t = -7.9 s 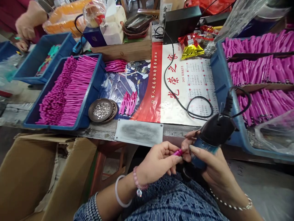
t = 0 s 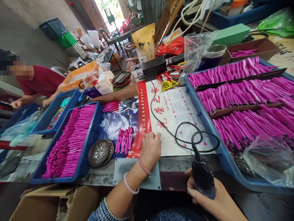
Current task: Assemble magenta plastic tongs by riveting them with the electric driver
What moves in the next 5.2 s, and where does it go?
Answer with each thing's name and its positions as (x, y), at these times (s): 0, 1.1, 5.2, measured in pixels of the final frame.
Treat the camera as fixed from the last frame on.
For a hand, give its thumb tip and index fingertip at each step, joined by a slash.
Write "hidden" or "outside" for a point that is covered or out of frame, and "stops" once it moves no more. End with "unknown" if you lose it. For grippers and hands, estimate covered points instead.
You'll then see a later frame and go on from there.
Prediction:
left hand: (157, 141)/(160, 138) (161, 145)/(163, 143) (146, 136)/(143, 130)

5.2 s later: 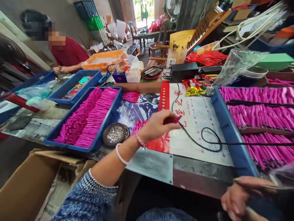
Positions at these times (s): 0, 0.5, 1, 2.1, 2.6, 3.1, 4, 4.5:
blue and black electric driver: hidden hidden (222, 133) (218, 153) (220, 161) (212, 138) (208, 136) (204, 145)
magenta plastic tongs: (174, 119) (174, 176) (171, 165) (173, 159) (175, 163) (170, 163) (167, 162) (165, 163)
left hand: (181, 127)/(177, 121) (182, 163)/(178, 165) (174, 159)/(175, 165) (176, 144)/(181, 148) (179, 148)/(181, 157) (173, 149)/(178, 157) (168, 151)/(173, 160) (162, 148)/(173, 156)

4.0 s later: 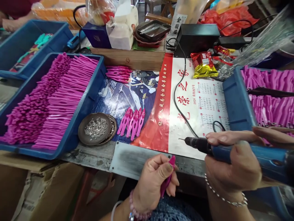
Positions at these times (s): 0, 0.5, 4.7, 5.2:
blue and black electric driver: (248, 157) (234, 167) outside hidden
magenta plastic tongs: (168, 176) (165, 177) (173, 183) (179, 188)
left hand: (170, 162)/(174, 170) (161, 157)/(175, 166) (172, 162)/(179, 161) (177, 166)/(184, 170)
right hand: (231, 139)/(223, 143) (230, 146)/(230, 156) unknown

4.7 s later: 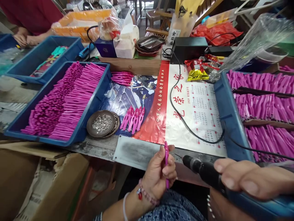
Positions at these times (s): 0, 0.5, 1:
blue and black electric driver: (243, 193) (244, 202) (223, 111)
magenta plastic tongs: (167, 165) (172, 169) (160, 163)
left hand: (166, 146)/(173, 148) (170, 150)/(177, 155) (156, 148)/(165, 153)
right hand: (284, 217)/(259, 199) outside/(243, 202) (183, 91)/(202, 81)

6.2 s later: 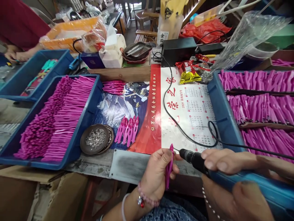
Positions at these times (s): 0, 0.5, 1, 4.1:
magenta plastic tongs: (169, 166) (166, 150) (167, 142) (169, 149)
left hand: (170, 147)/(173, 156) (170, 132)/(168, 140) (176, 143)/(169, 137) (164, 155)/(166, 142)

